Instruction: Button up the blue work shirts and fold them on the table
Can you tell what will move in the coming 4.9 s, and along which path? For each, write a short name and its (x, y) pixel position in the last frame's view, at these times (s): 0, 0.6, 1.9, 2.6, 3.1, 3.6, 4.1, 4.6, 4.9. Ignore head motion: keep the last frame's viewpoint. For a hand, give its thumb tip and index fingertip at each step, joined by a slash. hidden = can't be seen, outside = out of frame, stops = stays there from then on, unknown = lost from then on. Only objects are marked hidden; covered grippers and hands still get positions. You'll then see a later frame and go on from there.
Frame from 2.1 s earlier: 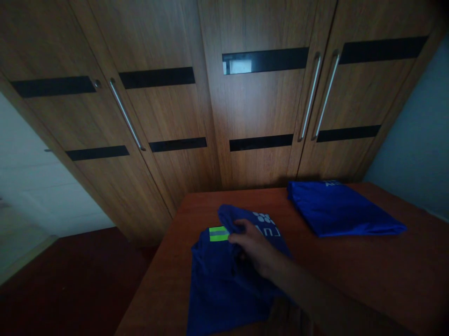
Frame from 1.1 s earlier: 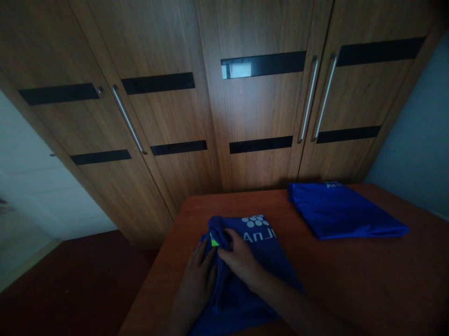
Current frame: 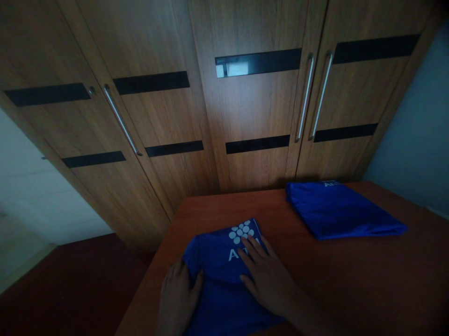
blue work shirt with reflective stripe: (230, 277) (234, 278) (256, 285) (331, 224) (342, 206) stops
left hand: (200, 267)/(195, 263) (206, 268)/(198, 271) (224, 264)/(225, 248) (290, 219)/(288, 208) (314, 205)/(308, 197) (318, 229)/(306, 214) (267, 227)/(272, 226) (258, 237)/(262, 239) (258, 238)/(261, 241)
right hand: (242, 277)/(235, 251) (261, 286)/(249, 264) (287, 247)/(267, 265) (346, 197)/(346, 190) unknown

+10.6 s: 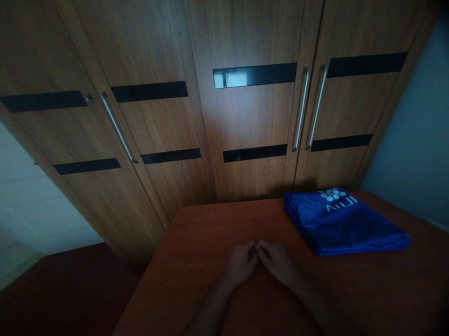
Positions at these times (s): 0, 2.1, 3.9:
blue work shirt with reflective stripe: (344, 221) (254, 247) (253, 249)
left hand: (256, 254)/(260, 256) (225, 235)/(218, 225) unknown
right hand: (258, 248)/(256, 255) (278, 242)/(285, 228) (261, 233)/(261, 240)

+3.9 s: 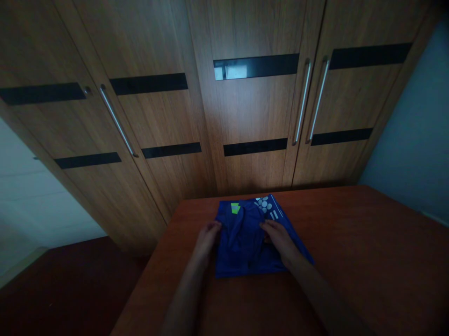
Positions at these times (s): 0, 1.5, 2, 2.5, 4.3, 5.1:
blue work shirt with reflective stripe: (253, 237) (263, 224) (264, 242) (265, 241) (262, 235) (264, 226)
right hand: (260, 223)/(260, 230) (326, 191)/(316, 189) (327, 228)/(315, 214) (316, 231)/(304, 224) (324, 197)/(320, 198) (306, 209)/(303, 203)

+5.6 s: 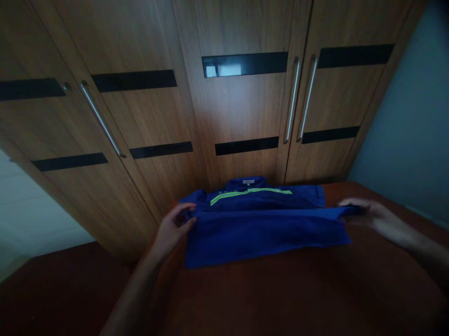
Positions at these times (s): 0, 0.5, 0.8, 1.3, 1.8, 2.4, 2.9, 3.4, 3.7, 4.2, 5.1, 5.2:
blue work shirt with reflective stripe: (260, 222) (264, 260) (265, 262) (264, 263) (256, 253) stops
left hand: (194, 217)/(194, 206) outside/(207, 327) (189, 315)/(210, 309) (194, 314)/(216, 311) (177, 290)/(193, 283) (242, 321)/(259, 323) (254, 302)/(256, 284) (247, 275)/(252, 290) (251, 279)/(246, 293) (250, 285)/(246, 288) (246, 286)/(244, 282) (247, 285)/(245, 280)
right hand: (340, 217)/(336, 215) (355, 294)/(334, 274) (289, 304)/(277, 264) (257, 230)/(260, 227) (241, 217)/(239, 209) (263, 302)/(255, 298) (262, 275)/(258, 280) (264, 283)/(255, 280) (263, 288)/(252, 278) (262, 285)/(254, 290) (258, 286)/(249, 287) (259, 285)/(250, 287)

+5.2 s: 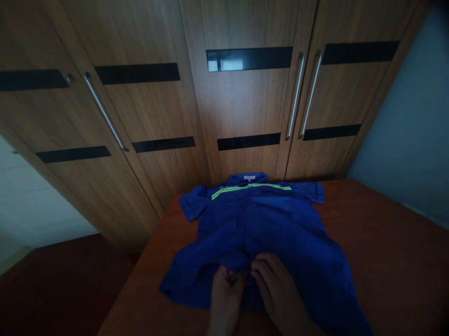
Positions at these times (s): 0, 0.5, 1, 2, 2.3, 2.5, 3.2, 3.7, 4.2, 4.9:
left hand: (248, 272)/(246, 268) (248, 270)/(243, 272) (225, 269)/(223, 263) (253, 258)/(256, 258) (249, 256)/(258, 258) (247, 258)/(257, 265) (227, 240)/(236, 235) (213, 243)/(224, 231) (251, 230)/(256, 231) (251, 233)/(258, 239)
right hand: (258, 272)/(250, 274) (259, 266)/(253, 272) (300, 234)/(296, 226) (265, 255)/(257, 254) (265, 252)/(257, 249) (262, 255)/(255, 256) (292, 228)/(285, 224) (302, 231)/(290, 227) (263, 229)/(260, 230) (262, 230)/(255, 230)

